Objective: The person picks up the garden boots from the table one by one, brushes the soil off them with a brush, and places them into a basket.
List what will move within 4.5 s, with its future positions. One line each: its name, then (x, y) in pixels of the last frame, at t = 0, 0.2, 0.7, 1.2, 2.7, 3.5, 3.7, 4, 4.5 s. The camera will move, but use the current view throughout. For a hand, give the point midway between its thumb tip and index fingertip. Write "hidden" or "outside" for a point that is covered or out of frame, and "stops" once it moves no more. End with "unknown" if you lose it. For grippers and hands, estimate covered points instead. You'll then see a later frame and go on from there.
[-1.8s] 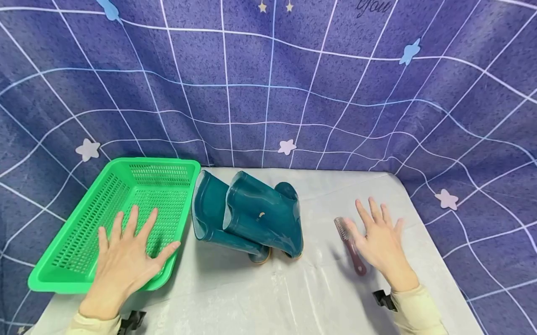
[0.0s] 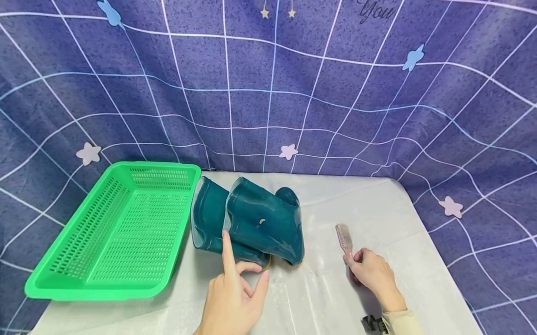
teal rubber boot with mud patch: (218, 224) (217, 225) (214, 224) (211, 212) (219, 217) (221, 224) (215, 223) (209, 227) (193, 236)
pink scrubbing brush: (347, 248) (347, 249) (346, 248) (347, 250) (297, 231) (299, 232) (296, 233) (288, 235) (291, 232)
left hand: (241, 249) (239, 244) (235, 237) (227, 228) (241, 236) (254, 224) (250, 223) (246, 223) (240, 222)
right hand: (344, 260) (343, 260) (343, 260) (343, 261) (296, 234) (297, 234) (294, 235) (286, 237) (286, 237)

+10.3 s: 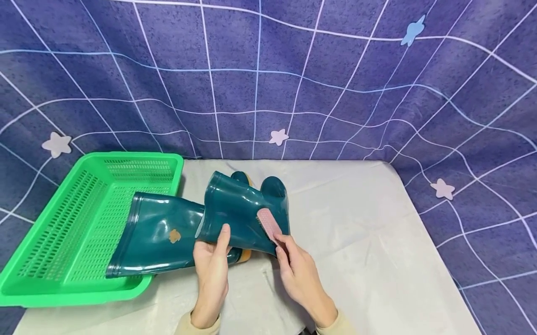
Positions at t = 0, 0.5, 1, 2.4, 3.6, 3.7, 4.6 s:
teal rubber boot: (248, 216) (250, 213) (256, 213) (241, 221) stops
pink scrubbing brush: (278, 236) (264, 241) (299, 234) (310, 214) (305, 206) stops
left hand: (217, 224) (233, 225) (242, 220) (204, 224) (210, 230) stops
right hand: (269, 242) (259, 245) (292, 232) (304, 214) (299, 204) stops

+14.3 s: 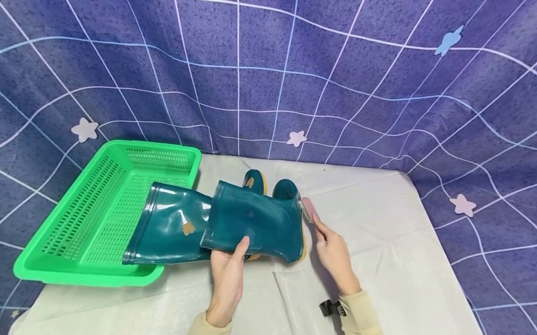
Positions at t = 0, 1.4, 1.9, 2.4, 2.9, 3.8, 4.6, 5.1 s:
teal rubber boot: (257, 222) (250, 220) (276, 212) (284, 211) (289, 215) (297, 217) (308, 216) (295, 212)
pink scrubbing brush: (315, 220) (323, 213) (343, 219) (354, 237) (344, 235) (347, 238) (369, 236) (359, 235)
left hand: (235, 231) (218, 220) (255, 217) (272, 205) (277, 189) (286, 181) (304, 166) (286, 170)
right hand: (311, 221) (319, 215) (339, 220) (351, 240) (341, 237) (344, 239) (365, 238) (356, 238)

